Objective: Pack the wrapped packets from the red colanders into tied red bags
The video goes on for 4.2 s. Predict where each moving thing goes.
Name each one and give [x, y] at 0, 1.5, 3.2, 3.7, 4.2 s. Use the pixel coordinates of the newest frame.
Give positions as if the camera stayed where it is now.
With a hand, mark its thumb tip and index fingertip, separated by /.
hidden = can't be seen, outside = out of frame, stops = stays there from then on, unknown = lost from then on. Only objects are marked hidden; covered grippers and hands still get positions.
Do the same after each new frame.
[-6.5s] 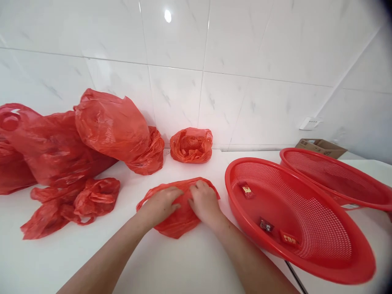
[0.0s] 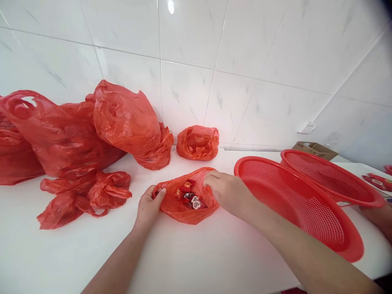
red plastic bag: [190, 198] [202, 178] [198, 183] [197, 185] [197, 190]
left hand: [168, 189]/[163, 196] [173, 142]/[166, 147] [181, 171]/[181, 171] [181, 174]/[183, 171] [187, 173]/[188, 178]
right hand: [220, 185]/[211, 190] [234, 154]/[233, 158] [214, 170]/[210, 172] [211, 168]/[207, 169] [220, 166]/[208, 169]

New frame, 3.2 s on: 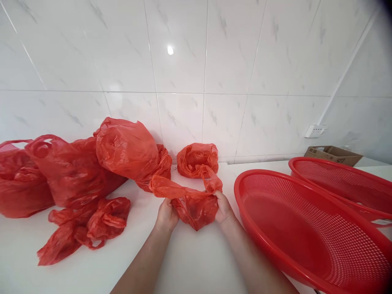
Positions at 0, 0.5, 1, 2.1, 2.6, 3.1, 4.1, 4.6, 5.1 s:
red plastic bag: [195, 206] [193, 207] [192, 213] [194, 222] [198, 218] [195, 218] [195, 221] [198, 226] [199, 220]
left hand: [177, 193]/[177, 193] [175, 197]/[178, 193] [181, 195]/[184, 200] [194, 205]/[191, 196] [201, 213]/[192, 189] [184, 194]/[189, 197] [183, 192]/[192, 194] [198, 201]/[205, 200] [193, 201]/[200, 201]
right hand: [211, 189]/[206, 192] [208, 187]/[205, 189] [217, 185]/[204, 189] [196, 194]/[195, 197] [199, 193]/[202, 202] [199, 193]/[199, 199] [199, 204]/[195, 199] [202, 199]/[200, 199] [213, 193]/[210, 188]

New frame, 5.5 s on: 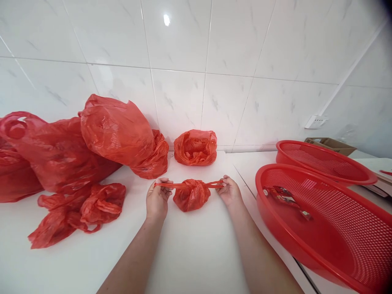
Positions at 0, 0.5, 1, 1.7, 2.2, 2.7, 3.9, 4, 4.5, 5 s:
red plastic bag: [191, 195] [196, 203] [118, 215] [39, 253] [35, 251] stops
red plastic bag: hidden hidden hidden hidden hidden [196, 154] [193, 140] [194, 145] [200, 180] [211, 203]
left hand: [162, 179]/[167, 180] [197, 203]/[189, 179] [114, 203]/[107, 203] [108, 228]/[114, 215] [186, 170]/[188, 163] [199, 161]/[200, 158] [175, 139]/[175, 139] [177, 147]/[176, 146] [189, 191]/[187, 196] [204, 227]/[195, 196]
right hand: [222, 181]/[225, 179] [194, 195]/[193, 189] [202, 182]/[201, 182] [199, 185]/[195, 185] [202, 175]/[210, 163] [205, 170]/[210, 157] [211, 166]/[217, 157] [213, 166]/[219, 159] [199, 187]/[196, 190] [214, 185]/[215, 185]

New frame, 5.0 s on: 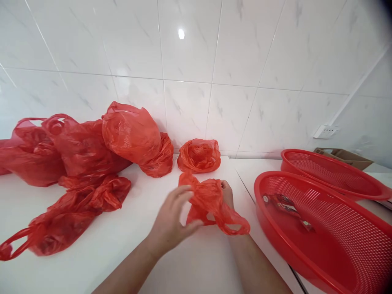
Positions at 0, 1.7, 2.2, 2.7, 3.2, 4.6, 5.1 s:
red plastic bag: [209, 203] [189, 210] [195, 215] [195, 201] [193, 209] [199, 213] [199, 213]
left hand: [200, 221]/[194, 192] [191, 205]/[182, 198] [185, 213]/[194, 198] [194, 232]/[191, 231] [170, 188]/[161, 171] [165, 190]/[165, 181] [166, 190]/[165, 180]
right hand: [213, 186]/[215, 187] [197, 218]/[193, 206] [209, 192]/[204, 198] [209, 186]/[210, 191] [197, 207]/[195, 204] unknown

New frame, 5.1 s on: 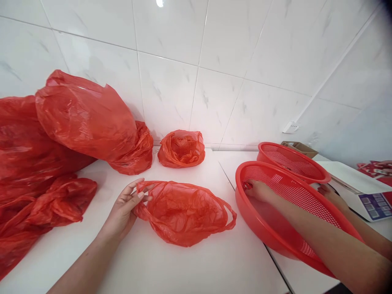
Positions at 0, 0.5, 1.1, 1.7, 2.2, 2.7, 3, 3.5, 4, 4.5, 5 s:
red plastic bag: [185, 213] [182, 210] [179, 210] [175, 209] [170, 202] [173, 202] [172, 200] [173, 182] [174, 183] [174, 192] [174, 192]
bunch of red wrapped packets: hidden [261, 180] [189, 202] [176, 206] [172, 201] [172, 201] [171, 201] hidden hidden hidden hidden
left hand: [145, 192]/[144, 179] [143, 193]/[141, 178] [145, 195]/[144, 179] [139, 195]/[138, 178] [120, 190]/[122, 173] [130, 203]/[131, 185] [154, 227]/[159, 198] [152, 179]/[152, 169] [156, 185]/[157, 175] [154, 185]/[155, 181] [154, 182]/[158, 174]

